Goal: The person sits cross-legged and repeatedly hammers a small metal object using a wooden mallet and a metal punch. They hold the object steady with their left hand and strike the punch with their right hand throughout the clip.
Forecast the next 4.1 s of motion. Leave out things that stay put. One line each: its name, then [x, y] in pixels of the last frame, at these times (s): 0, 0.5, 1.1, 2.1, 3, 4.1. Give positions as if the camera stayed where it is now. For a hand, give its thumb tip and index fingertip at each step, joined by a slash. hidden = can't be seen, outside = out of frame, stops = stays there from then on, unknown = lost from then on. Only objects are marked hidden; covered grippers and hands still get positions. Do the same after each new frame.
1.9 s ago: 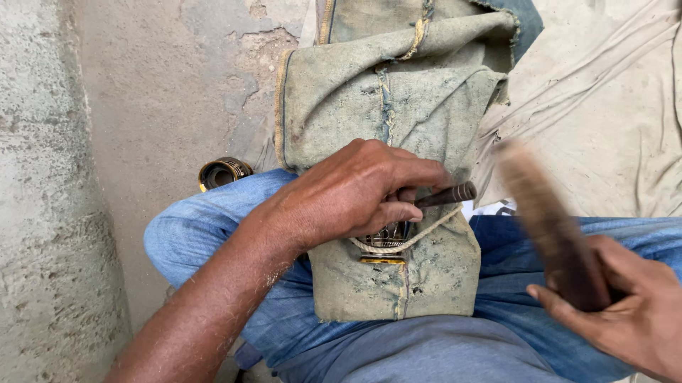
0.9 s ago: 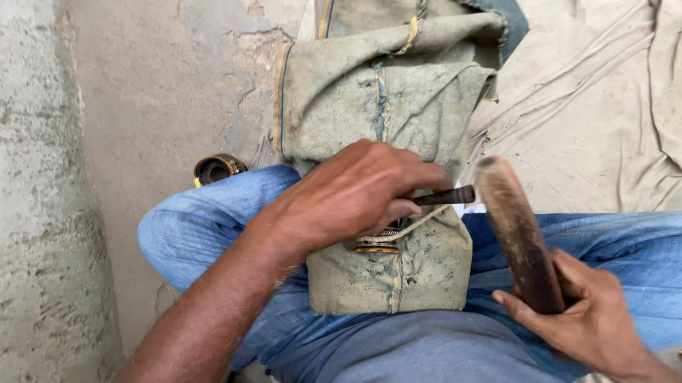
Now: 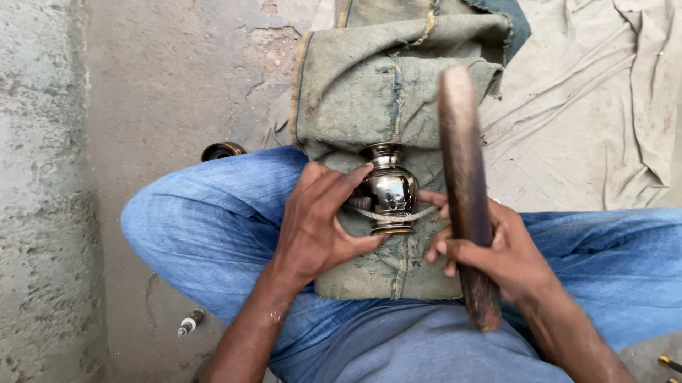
wooden mallet stick: [468, 197] [482, 195] [514, 180] [599, 127] [597, 125] [564, 221]
metal punch: [360, 202] [359, 195] [357, 186] [402, 128] [438, 127] [450, 151]
left hand: [380, 238]/[371, 164] [379, 237]/[362, 172] [349, 207]/[356, 181] [406, 149]/[403, 133] [425, 157]/[438, 118] [425, 173]/[460, 141]
right hand: [443, 246]/[440, 211] [448, 253]/[445, 218] [479, 223]/[480, 194] [548, 216]/[571, 172] [537, 187]/[548, 169] [521, 264]/[533, 247]

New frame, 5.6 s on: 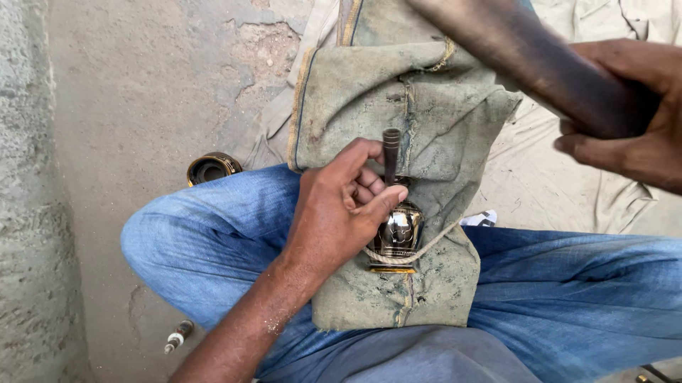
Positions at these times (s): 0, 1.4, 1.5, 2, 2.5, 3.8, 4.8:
wooden mallet stick: [538, 62] [559, 232] [598, 236] [643, 256] [521, 78] [429, 93] [562, 220]
metal punch: [390, 168] [443, 210] [443, 216] [391, 178] [378, 171] [354, 186] [443, 224]
left hand: [400, 195]/[391, 159] [421, 235]/[450, 203] [421, 236]/[451, 206] [393, 209]/[394, 166] [387, 197]/[380, 159] [382, 204]/[356, 194] [425, 249]/[447, 214]
right hand: [570, 141]/[555, 76] [544, 288]/[571, 277] [539, 286]/[557, 275] [565, 266]/[587, 245] [577, 135]/[563, 76] [511, 92]/[473, 56] [572, 241]/[584, 223]

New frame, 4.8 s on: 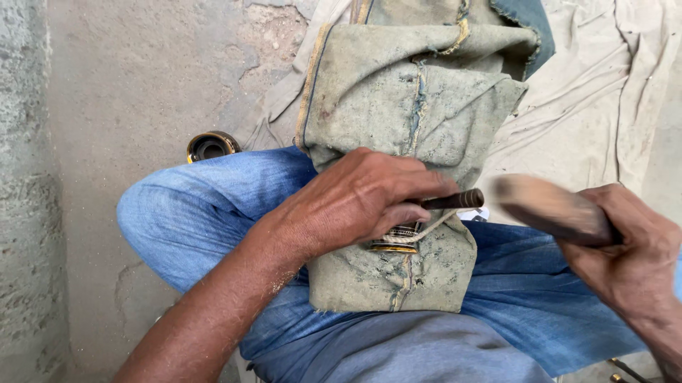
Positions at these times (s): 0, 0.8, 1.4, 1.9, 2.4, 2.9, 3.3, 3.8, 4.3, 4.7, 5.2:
wooden mallet stick: [556, 211] [545, 70] [436, 23] [495, 15] [377, 83] [512, 125] [563, 185] [531, 243] [595, 260] [563, 268] [566, 244]
metal punch: [448, 201] [378, 157] [358, 162] [344, 179] [352, 184] [398, 184] [440, 185] [444, 225] [465, 215] [464, 225] [465, 197]
left hand: [429, 225]/[452, 192] [391, 179]/[386, 142] [379, 183]/[358, 157] [375, 189]/[348, 185] [381, 192]/[355, 190] [414, 197]/[398, 157] [431, 213]/[441, 170] [427, 238]/[451, 211] [441, 236]/[475, 204] [439, 240]/[471, 217] [441, 224]/[462, 193]
right hand: [565, 231]/[578, 213] [571, 128]/[578, 72] [493, 84]/[449, 48] [469, 67]/[471, 41] [460, 80]/[401, 44] [556, 149]/[533, 81] [564, 238]/[578, 200] [529, 265]/[555, 245] [517, 303]/[533, 270] [511, 308]/[532, 291] [521, 288]/[535, 265]

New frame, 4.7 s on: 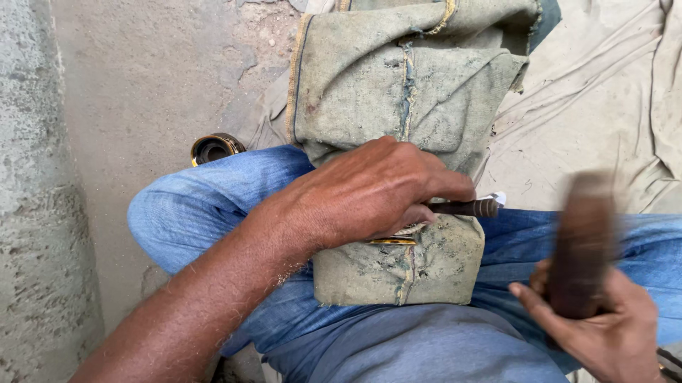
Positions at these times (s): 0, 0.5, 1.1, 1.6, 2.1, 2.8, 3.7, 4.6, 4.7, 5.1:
wooden mallet stick: [582, 250] [585, 224] [511, 68] [525, 96] [631, 214] [561, 228] [572, 181] [517, 98] [519, 74] [540, 119]
metal punch: [460, 209] [459, 179] [366, 167] [409, 161] [453, 198] [473, 197] [458, 184] [394, 166] [397, 168] [433, 166]
left hand: [435, 227]/[467, 200] [435, 210]/[456, 174] [394, 188]/[371, 176] [416, 195]/[402, 153] [440, 222]/[455, 183] [450, 222]/[484, 184] [444, 211]/[462, 172] [414, 189]/[394, 162] [417, 190]/[397, 163] [436, 197]/[430, 156]
right hand: [526, 295]/[548, 276] [536, 274]/[552, 249] [571, 120]/[561, 48] [574, 155]/[572, 109] [567, 256]/[580, 230] [519, 285]/[529, 248] [535, 251]/[553, 243] [570, 140]/[556, 81] [566, 141]/[552, 78] [539, 180]/[535, 124]

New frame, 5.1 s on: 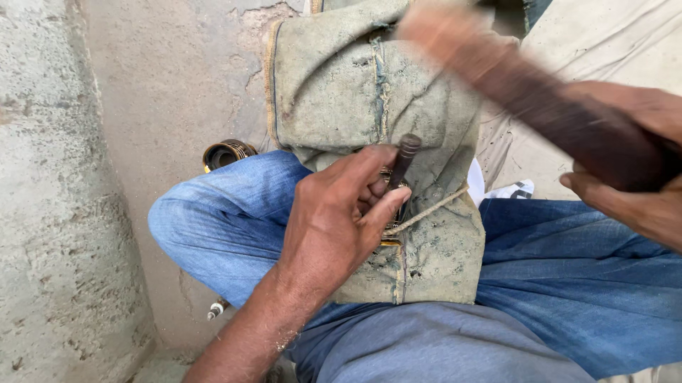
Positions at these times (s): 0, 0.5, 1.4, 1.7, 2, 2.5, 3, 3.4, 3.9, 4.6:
wooden mallet stick: [538, 101] [629, 205] [442, 180] [464, 183] [591, 163] [581, 211] [576, 212] [680, 86] [511, 55] [344, 46]
metal punch: [401, 167] [445, 192] [350, 201] [325, 203] [389, 171] [415, 174] [418, 183] [384, 165] [321, 183] [340, 170]
small engraved metal vase: [390, 204] [390, 204] [368, 213] [352, 211] stops
left hand: [407, 199]/[395, 157] [428, 218]/[445, 182] [354, 251]/[345, 213] [346, 235]/[340, 198] [386, 202]/[388, 156] [399, 209]/[426, 153] [399, 212]/[420, 167] [380, 200]/[381, 149] [352, 190]/[328, 190] [370, 187]/[344, 181]
right hand: [542, 169]/[533, 107] [538, 239]/[575, 192] [422, 240]/[420, 184] [441, 240]/[445, 185] [529, 246]/[556, 184] [543, 277]/[564, 240] [591, 244]/[602, 244] [583, 223]/[603, 157] [599, 99]/[600, 60] [470, 71]/[389, 18]

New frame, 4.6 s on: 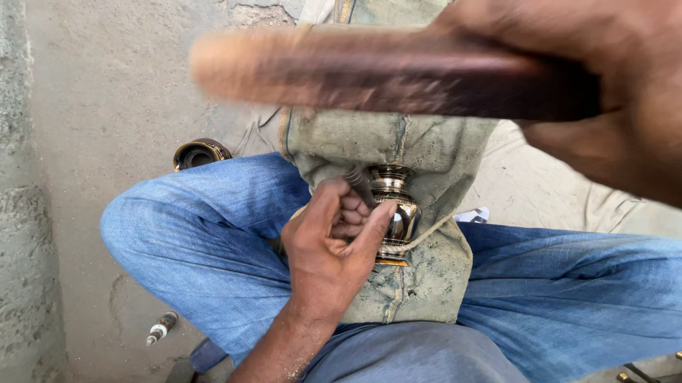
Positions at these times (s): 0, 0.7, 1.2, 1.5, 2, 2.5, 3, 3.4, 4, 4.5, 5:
wooden mallet stick: [400, 72] [622, 138] [552, 256] [562, 265] [585, 284] [571, 133] [458, 65] [489, 135] [550, 272] [531, 304] [601, 275]
metal punch: [361, 189] [417, 177] [464, 209] [465, 220] [461, 220] [424, 179] [370, 176] [406, 169] [455, 211] [453, 245] [457, 203]
left hand: [391, 209]/[365, 201] [427, 214]/[421, 168] [433, 236]/[474, 200] [440, 234]/[488, 214] [442, 223]/[478, 211] [417, 211]/[422, 166] [392, 202]/[370, 173] [411, 204]/[401, 162] [426, 234]/[463, 202] [435, 230]/[466, 238] [429, 229]/[469, 197]
right hand: [515, 117]/[456, 57] [575, 232]/[585, 217] [498, 307]/[521, 273] [492, 302]/[516, 284] [501, 296]/[523, 277] [549, 220]/[569, 220] [525, 121]/[540, 111] [596, 154]/[613, 143] [507, 324]/[527, 287] [503, 328]/[534, 312] [520, 319]/[545, 296]

